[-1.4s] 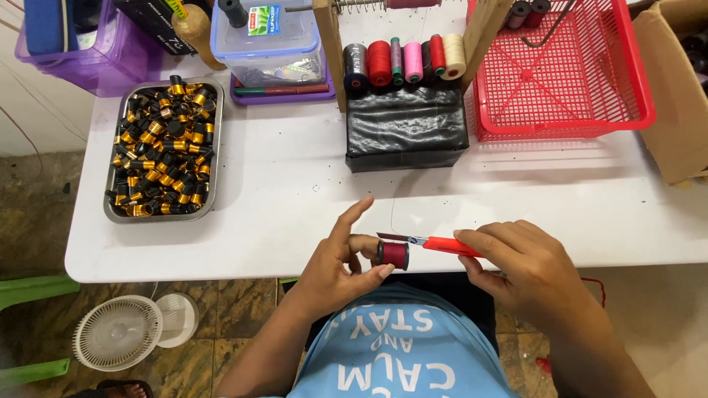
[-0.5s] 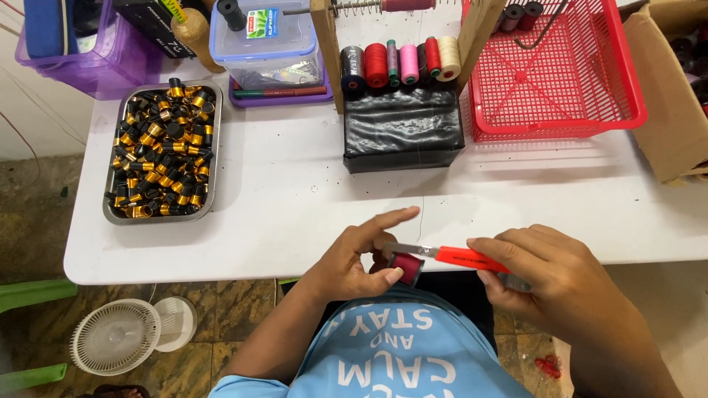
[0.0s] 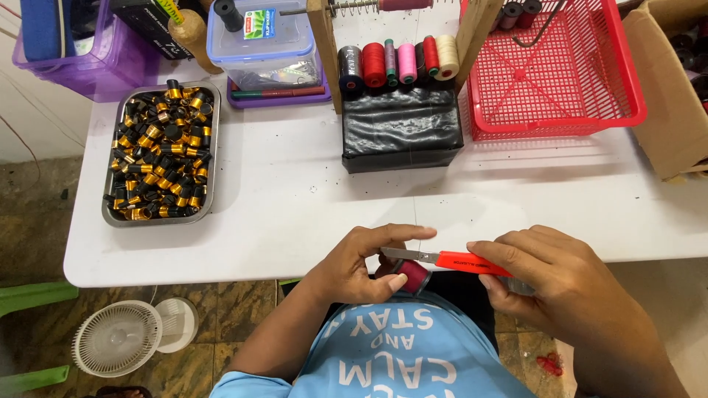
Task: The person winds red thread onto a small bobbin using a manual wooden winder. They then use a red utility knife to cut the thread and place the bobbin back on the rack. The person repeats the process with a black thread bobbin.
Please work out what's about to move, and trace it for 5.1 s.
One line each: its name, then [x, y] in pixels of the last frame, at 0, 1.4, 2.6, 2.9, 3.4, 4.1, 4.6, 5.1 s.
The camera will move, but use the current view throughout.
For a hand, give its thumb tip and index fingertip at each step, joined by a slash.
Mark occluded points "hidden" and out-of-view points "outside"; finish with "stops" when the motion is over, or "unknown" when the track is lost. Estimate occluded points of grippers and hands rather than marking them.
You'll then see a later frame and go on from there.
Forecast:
red utility knife: [454, 260] [565, 178] [412, 82] stops
black bobbin with maroon thread: [412, 275] [364, 286] [401, 102] [402, 121] [406, 126] [421, 115] [449, 90] [436, 91]
left hand: [405, 278]/[432, 236] [361, 295]/[362, 222] [395, 123]/[389, 85] [399, 134]/[397, 105] [357, 109]/[362, 126] [377, 120]/[377, 103] [391, 129]/[382, 108] [387, 129]/[372, 111]
right hand: [483, 276]/[473, 248] [564, 211]/[587, 179] [424, 108]/[419, 70] [408, 135]/[408, 104] [418, 136]/[416, 111] [437, 123]/[431, 103] [462, 102]/[466, 79] [450, 102]/[451, 80]

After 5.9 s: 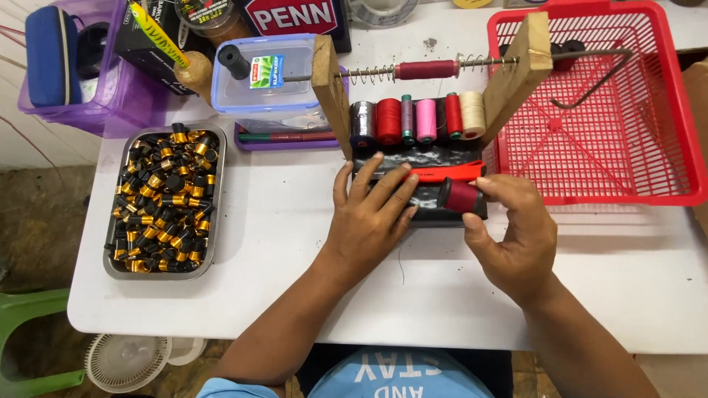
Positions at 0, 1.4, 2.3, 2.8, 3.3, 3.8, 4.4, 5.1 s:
black bobbin with maroon thread: [460, 197] [422, 204] [420, 209] [638, 66] [600, 48] [595, 50] [601, 52] [601, 52]
left hand: [417, 206]/[418, 178] [422, 222]/[415, 195] [412, 226]/[402, 196] [391, 225]/[375, 174] [391, 226]/[376, 179] [396, 221]/[376, 178] [385, 198]/[372, 165] [451, 146]/[445, 108]
right hand: [469, 216]/[486, 182] [428, 219]/[437, 192] [428, 223]/[434, 196] [643, 78]/[655, 53] [597, 57]/[598, 26] [603, 67]/[604, 60] outside [480, 82]/[458, 66]

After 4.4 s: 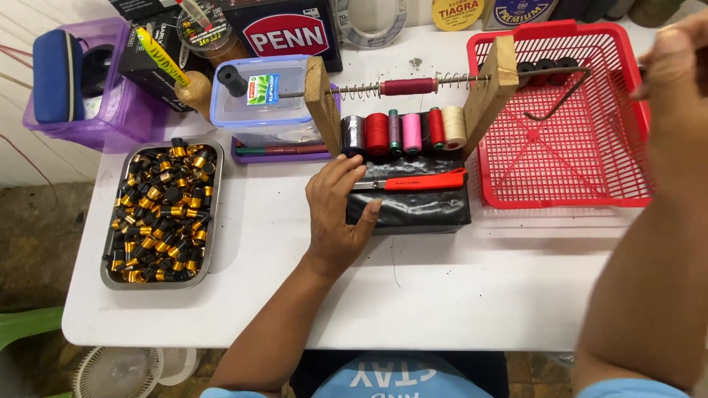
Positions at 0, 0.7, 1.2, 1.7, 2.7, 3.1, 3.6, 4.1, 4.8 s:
left hand: [376, 202]/[363, 171] [435, 153]/[428, 118] [416, 165]/[407, 137] [416, 167]/[404, 141] [418, 176]/[407, 156] [428, 181]/[415, 160] [440, 186]/[426, 167] [442, 188]/[428, 165] [447, 187]/[434, 161]
right hand: [661, 32]/[658, 47] [457, 94]/[437, 80] [437, 100]/[417, 65] [439, 96]/[419, 68] [442, 94]/[420, 62] [447, 99]/[419, 70] [446, 98]/[423, 67] [454, 100]/[429, 75] [453, 100]/[427, 58]

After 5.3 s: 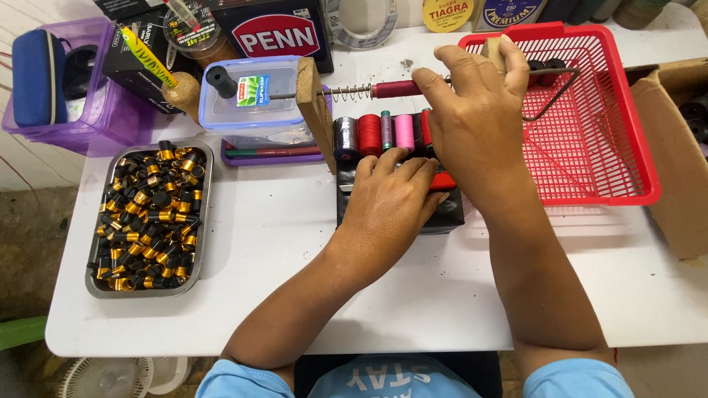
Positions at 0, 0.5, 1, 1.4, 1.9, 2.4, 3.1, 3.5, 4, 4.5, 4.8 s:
left hand: [441, 192]/[429, 172] [444, 192]/[433, 169] [444, 195]/[432, 171] [443, 195]/[431, 170] [444, 164]/[431, 116] [427, 170]/[412, 128] [234, 250]/[208, 97] [179, 137]/[235, 152] [169, 107]/[196, 106] [298, 268]/[321, 241] [302, 164]/[315, 167]
right hand: [447, 95]/[422, 73] [450, 97]/[424, 81] [456, 102]/[424, 74] [450, 97]/[419, 58] [457, 104]/[425, 82] [452, 101]/[422, 79] [457, 187]/[512, 11] [395, 175]/[424, 187] [392, 179]/[438, 192] [592, 221]/[525, 179] [588, 208]/[562, 137]

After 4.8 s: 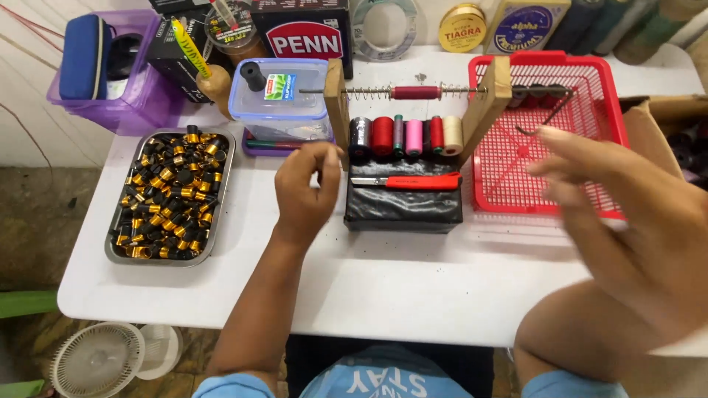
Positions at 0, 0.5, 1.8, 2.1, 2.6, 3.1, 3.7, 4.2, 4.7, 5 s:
left hand: [329, 154]/[339, 159] [334, 166]/[341, 170] [281, 159]/[215, 138] [350, 181]/[336, 150] [370, 200]/[334, 152] [355, 185]/[351, 163] [359, 187]/[368, 180] [358, 188]/[367, 182] [360, 192]/[369, 185] [363, 193]/[372, 186]
right hand: [569, 186]/[548, 128] [435, 165]/[436, 164] [410, 191]/[417, 191] [410, 192]/[415, 190] [402, 213]/[417, 168] [402, 216]/[401, 195] [380, 223]/[384, 223] stops

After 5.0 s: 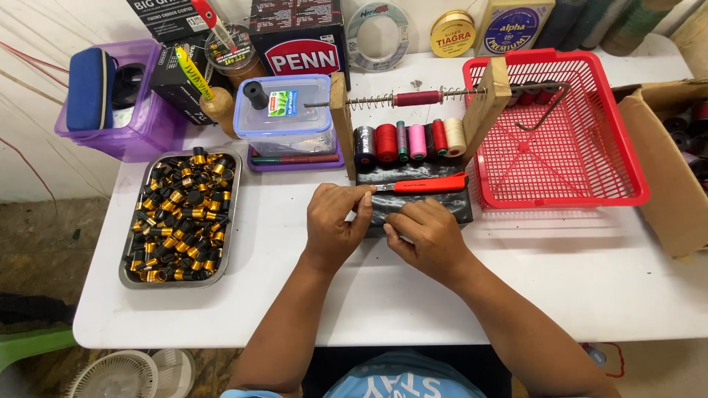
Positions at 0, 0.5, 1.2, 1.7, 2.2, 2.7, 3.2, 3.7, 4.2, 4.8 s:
thin purple thread spool with green core: [402, 142] [402, 142] [401, 140] [382, 188] [396, 195] [373, 175] [403, 139] stops
left hand: [369, 195]/[378, 188] [368, 194]/[377, 188] [366, 197]/[375, 189] [363, 198]/[372, 189] [389, 211]/[387, 190] [359, 187]/[359, 179] [413, 156]/[400, 148] [377, 161]/[372, 157] [258, 112]/[228, 80] [264, 100]/[247, 84]
right hand: [385, 224]/[389, 224] [385, 224]/[388, 221] [404, 161]/[392, 117] [387, 221]/[370, 158] [387, 204]/[399, 169] [431, 193]/[442, 158] [447, 178]/[449, 165] [460, 174]/[459, 167] [452, 178]/[446, 177] [423, 193]/[423, 192]

